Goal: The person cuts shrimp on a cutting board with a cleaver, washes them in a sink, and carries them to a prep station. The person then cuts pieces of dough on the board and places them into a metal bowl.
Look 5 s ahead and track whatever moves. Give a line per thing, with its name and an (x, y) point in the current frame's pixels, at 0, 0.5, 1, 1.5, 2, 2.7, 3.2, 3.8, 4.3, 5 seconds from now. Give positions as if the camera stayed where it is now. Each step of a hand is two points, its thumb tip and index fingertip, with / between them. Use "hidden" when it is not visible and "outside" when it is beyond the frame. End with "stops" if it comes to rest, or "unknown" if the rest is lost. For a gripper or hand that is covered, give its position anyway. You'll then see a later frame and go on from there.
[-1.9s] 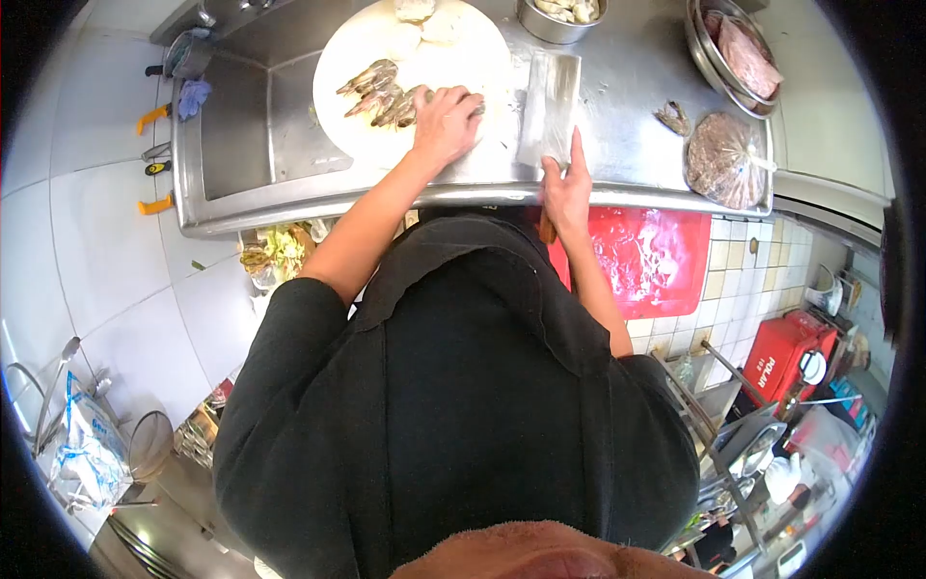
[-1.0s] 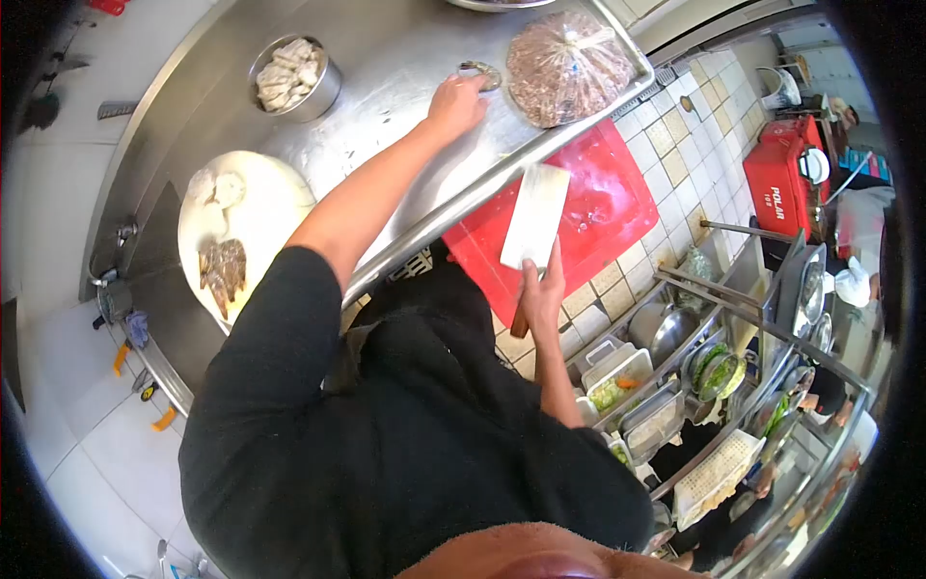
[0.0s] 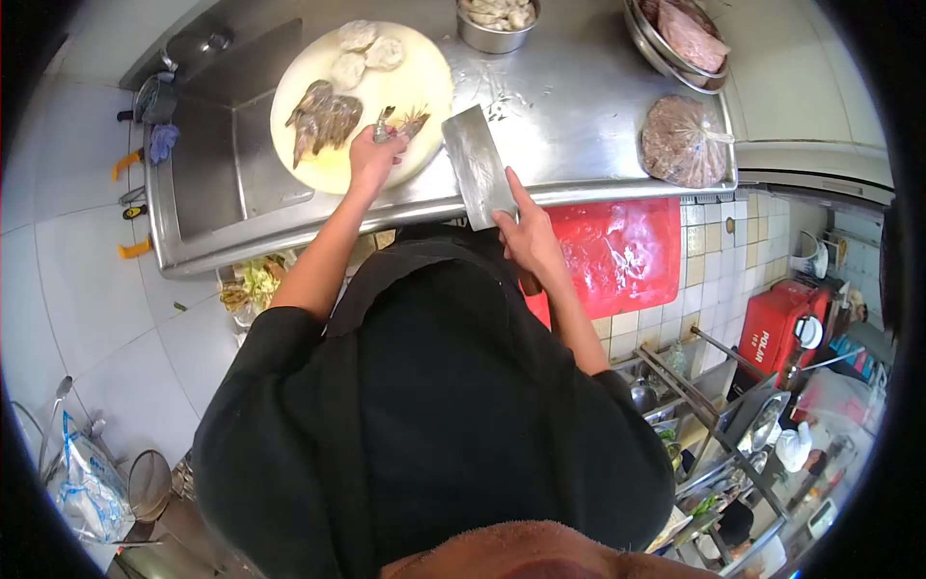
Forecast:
cleaver with wooden handle: (482, 174) (427, 168) (429, 170) (396, 162) (493, 137) (468, 143) (460, 124) (460, 123) (460, 129) (457, 143)
pair of raw shrimp: (399, 126) (403, 126) (393, 130) (364, 144) (373, 160) (413, 132) stops
left hand: (405, 137)/(395, 134) (402, 144)/(392, 140) (396, 145)/(386, 145) (358, 149)/(349, 128) (373, 180)/(369, 163) (413, 144)/(414, 125) stops
right hand: (499, 217)/(510, 175) (464, 201)/(474, 156) (472, 203)/(475, 155) (446, 188)/(432, 145) (513, 175)/(528, 131) (481, 176)/(497, 141) (467, 152)/(483, 121) (468, 153)/(482, 121) (467, 162)/(483, 129) (467, 179)/(476, 143)

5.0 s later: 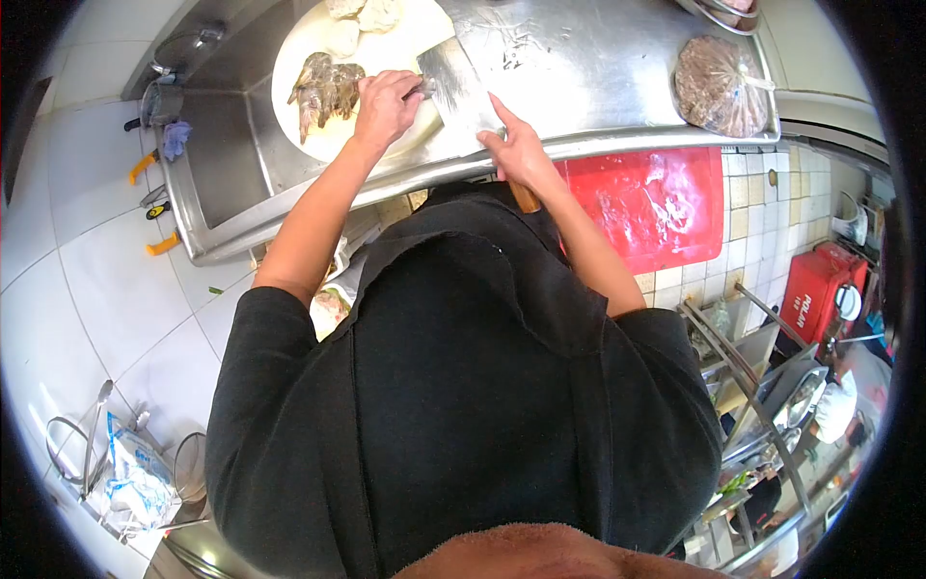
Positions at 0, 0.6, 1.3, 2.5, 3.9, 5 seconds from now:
cleaver with wooden handle: (462, 98) (483, 97) (457, 84) (553, 43) (545, 39) (545, 39)
bunch of raw shrimp: (326, 90) (326, 90) (326, 90) (326, 90) (333, 104) (356, 120)
pair of raw shrimp: (424, 87) (424, 87) (425, 75) (316, 61) hidden hidden
left hand: (419, 97)/(419, 82) (419, 99)/(418, 84) (424, 85)/(414, 72) (310, 70)/(312, 51) (311, 100)/(296, 75) (215, 26)/(216, 31)
right hand: (481, 135)/(489, 95) (519, 117)/(502, 78) (478, 119)/(484, 81) (564, 89)/(560, 61) (337, 111)/(344, 99) (336, 129)/(354, 105)

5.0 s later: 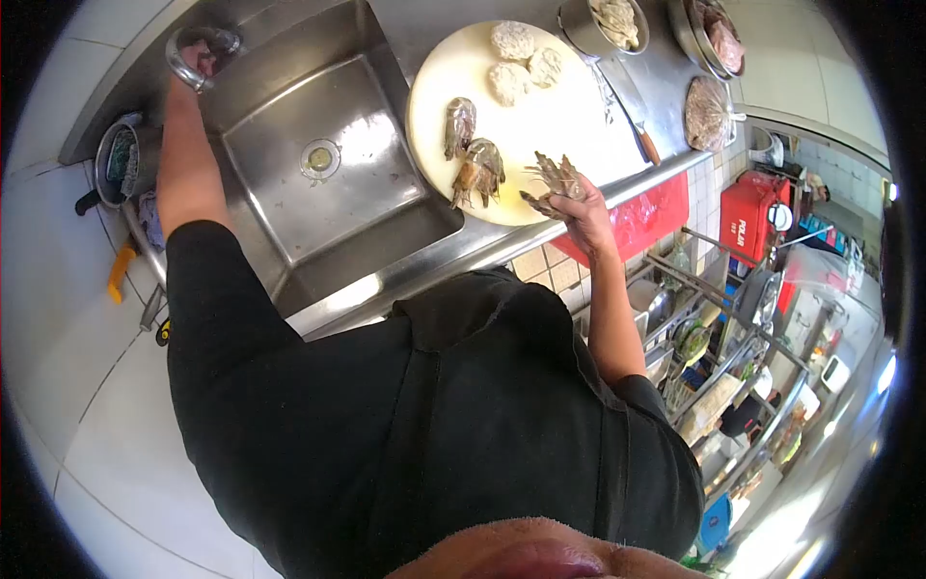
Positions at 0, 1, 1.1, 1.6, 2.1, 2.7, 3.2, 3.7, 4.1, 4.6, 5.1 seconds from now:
bunch of raw shrimp: (556, 185) (468, 176) (464, 175) (403, 187) (287, 133) (286, 133) (364, 111) (572, 207) (673, 318) (666, 391) (681, 416)
left hand: (203, 37)/(203, 44) (422, 125)/(411, 111) (409, 150)/(405, 141) (387, 176)/(404, 164) (261, 131)/(282, 113) (264, 126)/(280, 109) (351, 92)/(358, 78) (583, 191)/(583, 172) (688, 316)/(690, 305) (673, 392)/(673, 390) (689, 421)/(688, 417)
right hand: (552, 198)/(551, 170) (487, 173)/(467, 138) (482, 177)/(468, 143) (418, 187)/(409, 154) (282, 129)/(278, 98) (279, 125)/(278, 94) (380, 110)/(381, 65) (595, 225)/(613, 186) (683, 332)/(702, 319) (667, 403)/(677, 398) (683, 420)/(688, 421)

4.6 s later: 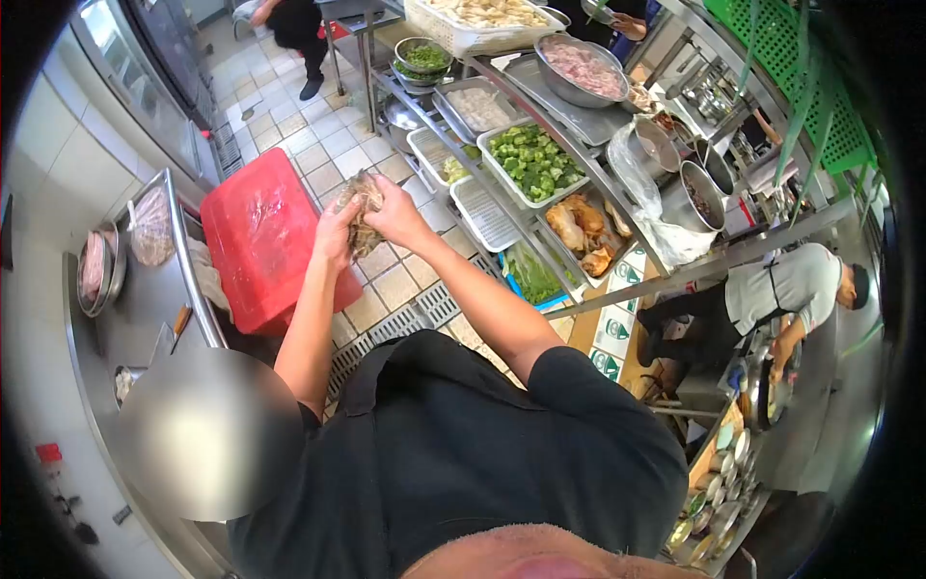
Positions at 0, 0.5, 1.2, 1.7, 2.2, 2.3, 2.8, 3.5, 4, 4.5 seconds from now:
bunch of raw shrimp: (360, 211) (421, 122) (478, 43) (532, 40) (543, 35) (544, 30) (553, 32) (549, 32) (527, 2) outside
left hand: (357, 197)/(363, 186) (421, 105)/(427, 99) (483, 25)/(491, 25) (535, 25)/(541, 29) (546, 24)/(550, 28) (547, 18)/(551, 21) (551, 21)/(553, 22) (555, 16)/(548, 21) outside outside
right hand: (366, 210)/(363, 183) (421, 121)/(429, 100) (480, 40)/(494, 22) (534, 41)/(546, 33) (543, 36)/(552, 28) (545, 31)/(555, 23) (552, 33)/(557, 23) (557, 21)/(550, 18) outside outside

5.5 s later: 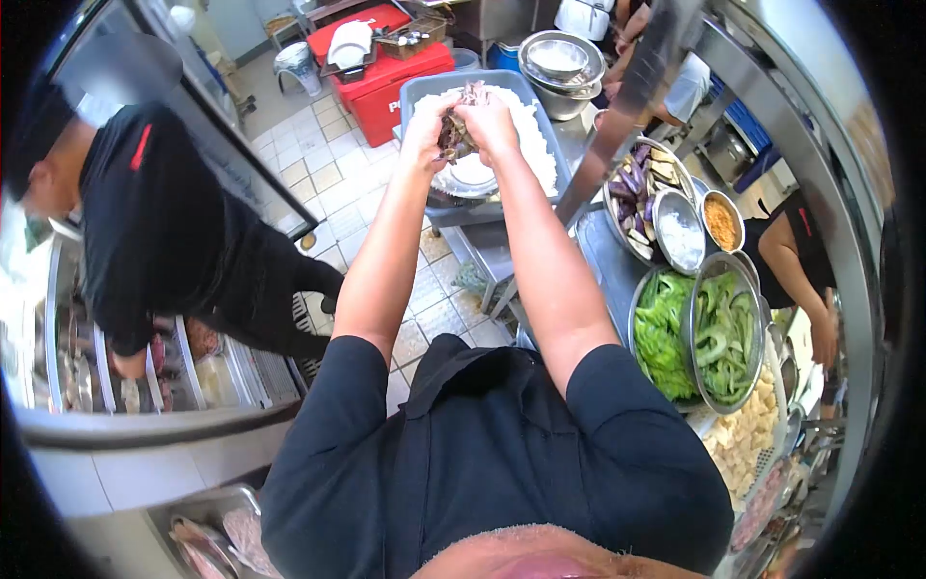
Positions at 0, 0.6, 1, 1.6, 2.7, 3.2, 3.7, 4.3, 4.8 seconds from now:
bunch of raw shrimp: (459, 129) (543, 52) (557, 61) (544, 69) (706, 314) (816, 364) (791, 353) hidden hidden
round metal colander bowl: (560, 59) (560, 59) (563, 61) (559, 63) (712, 297) (816, 363) (792, 351) hidden hidden
left hand: (452, 95)/(461, 101) (556, 30)/(561, 42) (536, 48)/(524, 44) (517, 53)/(519, 59) (725, 243)/(718, 244) (821, 333)/(816, 331) (775, 321)/(788, 325) outside outside
right hand: (456, 111)/(462, 100) (556, 40)/(564, 40) (568, 54)/(577, 63) (487, 151)/(498, 140) (568, 531)/(574, 524) (574, 566)/(575, 562) outside outside outside

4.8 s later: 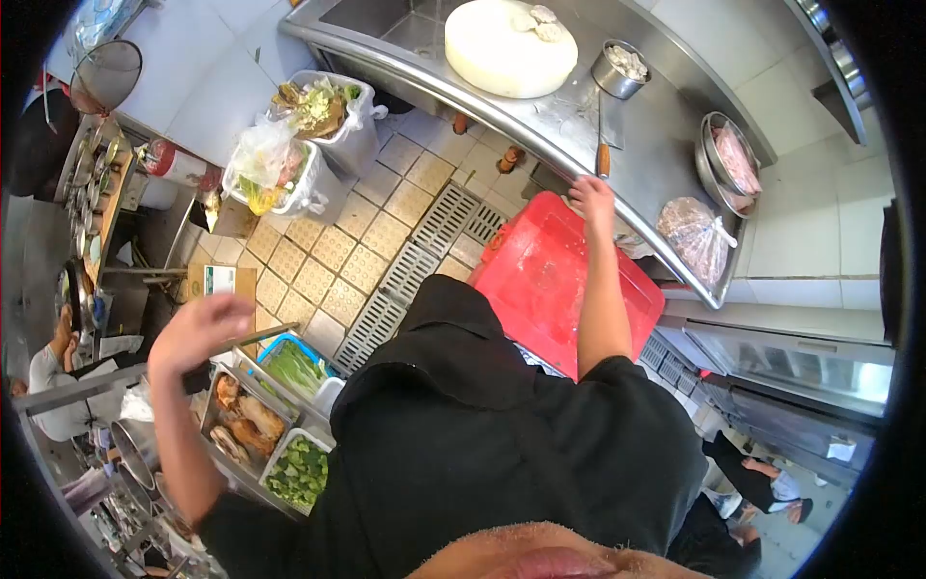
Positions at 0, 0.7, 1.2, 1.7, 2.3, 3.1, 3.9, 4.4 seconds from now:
cleaver with wooden handle: (609, 123) (609, 123) (609, 123) (609, 123) (609, 123) (612, 140) (552, 82) (566, 84)
left hand: (249, 329)/(251, 314) (345, 150)/(346, 155) outside outside outside (485, 2)/outside (457, 6)/(454, 3) (541, 43)/(559, 36)
right hand: (578, 180)/(576, 178) (558, 123)/(547, 132) (459, 23)/(462, 27) outside outside (595, 160)/(609, 166) (532, 100)/(530, 108) (551, 96)/(539, 107)

